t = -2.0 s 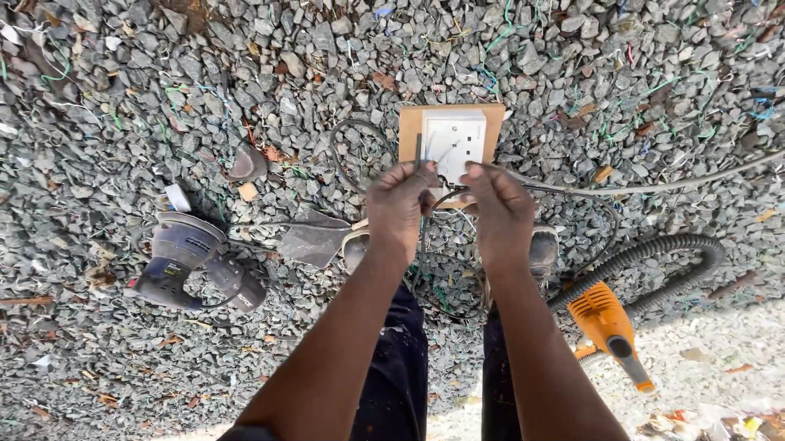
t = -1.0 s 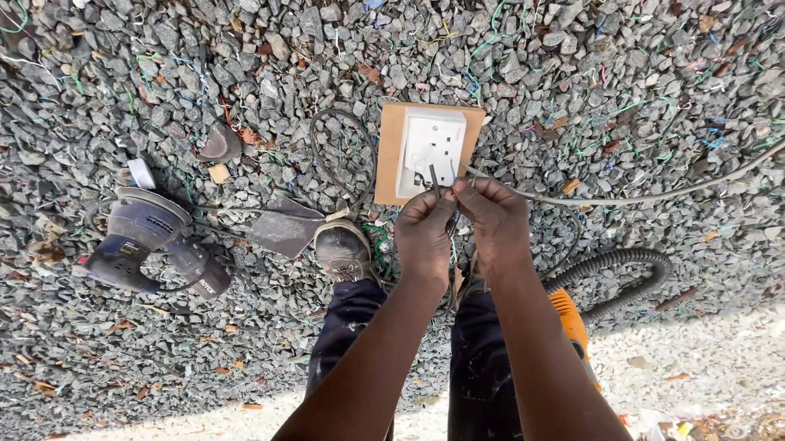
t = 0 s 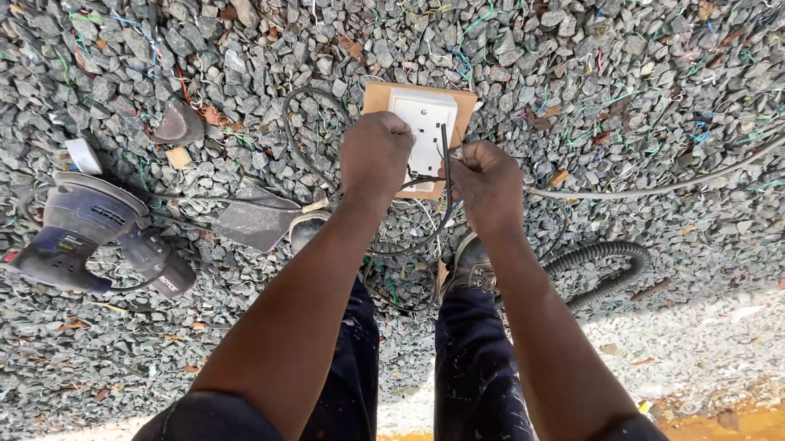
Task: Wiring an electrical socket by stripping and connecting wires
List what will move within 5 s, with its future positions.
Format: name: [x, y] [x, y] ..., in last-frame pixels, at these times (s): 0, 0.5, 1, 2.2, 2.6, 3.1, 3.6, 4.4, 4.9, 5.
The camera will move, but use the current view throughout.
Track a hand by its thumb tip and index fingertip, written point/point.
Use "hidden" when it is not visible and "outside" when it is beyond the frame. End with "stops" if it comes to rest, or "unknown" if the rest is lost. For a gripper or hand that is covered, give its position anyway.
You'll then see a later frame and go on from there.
white socket on wooden board: [422, 138] [422, 138] [422, 138] [422, 138] [422, 138] [422, 138] [422, 138] [422, 138] [437, 132] [438, 133]
black power cable with stripped end: [449, 184] [442, 173] [440, 169] [444, 166] stops
left hand: [411, 138]/[416, 140] [412, 134]/[414, 136] [413, 144]/[412, 149] [425, 144]/[424, 141] [428, 144]/[422, 139] [416, 141]/[425, 138] [418, 141]/[428, 144] [421, 138]/[430, 135] [426, 141]/[436, 138] [428, 140]/[437, 139]

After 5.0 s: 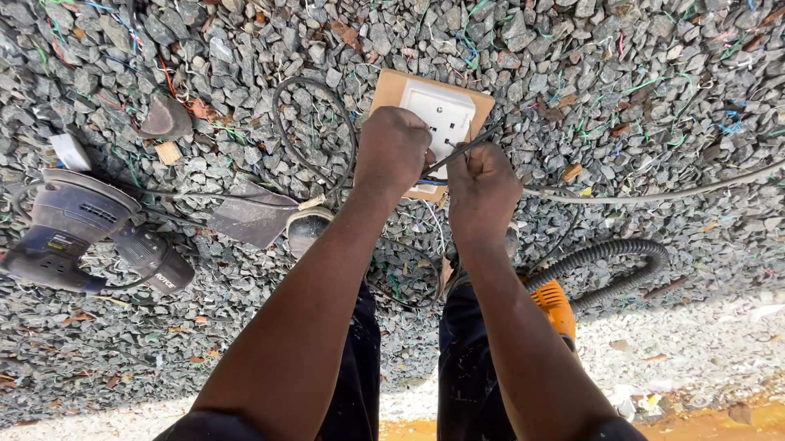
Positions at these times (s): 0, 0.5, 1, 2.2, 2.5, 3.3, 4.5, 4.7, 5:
black power cable with stripped end: [438, 163] [434, 166] [434, 150] [426, 139] [385, 156] [305, 311] stops
short white wire piece: hidden hidden hidden hidden [344, 159] [401, 427] [426, 375] stops
left hand: [427, 137]/[437, 135] [424, 137]/[437, 142] [422, 138]/[433, 142] [410, 120]/[414, 125] [335, 182]/[337, 173] outside/[408, 436] [430, 389]/[431, 382] [431, 390]/[429, 375] [427, 392]/[417, 366]
right hand: [462, 151]/[459, 166] [454, 152]/[443, 171] [453, 149]/[448, 175] [481, 135]/[466, 148] [505, 193]/[497, 200] [496, 327]/[499, 314] [465, 255]/[472, 272] [469, 255]/[468, 262] [462, 257]/[469, 269]

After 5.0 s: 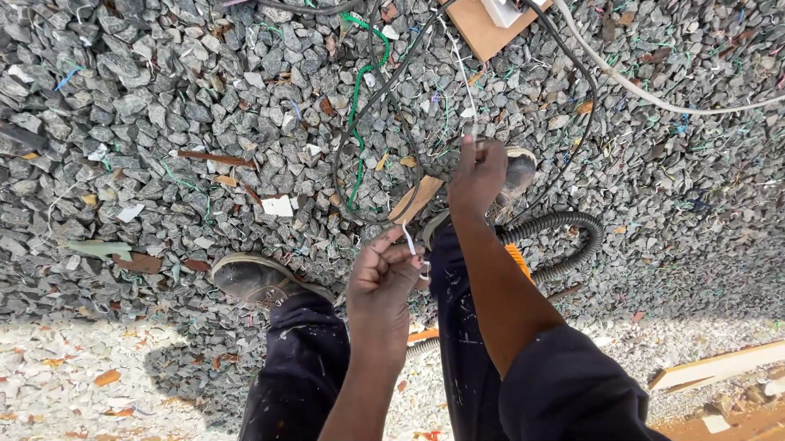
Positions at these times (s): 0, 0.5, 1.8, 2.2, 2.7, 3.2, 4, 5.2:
black power cable with stripped end: [316, 10] [316, 10] [316, 10] [316, 10] [316, 10] [316, 10] [316, 10] outside
short white wire piece: [410, 241] [405, 241] [387, 237] [378, 219] [538, 128] outside outside hidden
small wood splinter: hidden [441, 151] [449, 213] [422, 197] [559, 120] outside outside outside
left hand: [416, 261]/[402, 231] [412, 261]/[399, 235] [434, 220]/[429, 198] [420, 206]/[420, 192] [557, 111]/[563, 107] outside outside outside
right hand: [470, 138]/[471, 156] [435, 153]/[455, 164] [471, 225]/[474, 222] [444, 190]/[442, 187] [565, 127]/[566, 132] outside outside outside

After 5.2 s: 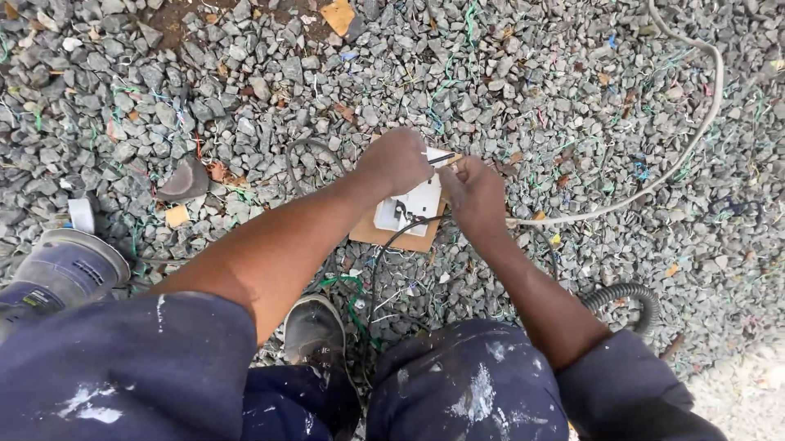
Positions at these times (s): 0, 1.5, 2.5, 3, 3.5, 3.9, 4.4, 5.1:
small wood splinter: [454, 160] [440, 163] [447, 172] [440, 176] [428, 175] hidden hidden hidden
right hand: [444, 171]/[450, 186] [437, 170]/[436, 182] [453, 175]/[452, 177] [433, 181]/[437, 185] [433, 176]/[436, 185] [431, 170]/[430, 180] [429, 181]/[444, 193] [448, 131]/[454, 149]

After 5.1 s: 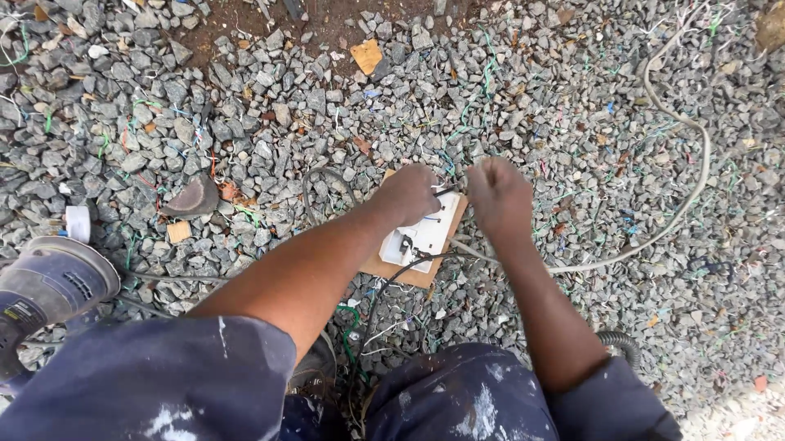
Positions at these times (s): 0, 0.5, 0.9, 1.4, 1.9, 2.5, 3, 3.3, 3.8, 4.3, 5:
thin twig: hidden [422, 124] [430, 120] [487, 191] [456, 208] [449, 206] [445, 206] [463, 205] [454, 211] [444, 202] [449, 209]
right hand: [468, 172]/[471, 189] [434, 122]/[422, 113] [436, 121]/[441, 115] [492, 195]/[487, 194] [466, 216]/[464, 211] [452, 213]/[455, 211] [448, 216]/[448, 217] [466, 205]/[466, 204] [456, 217]/[458, 218] [449, 210]/[450, 214] [451, 217]/[455, 222]

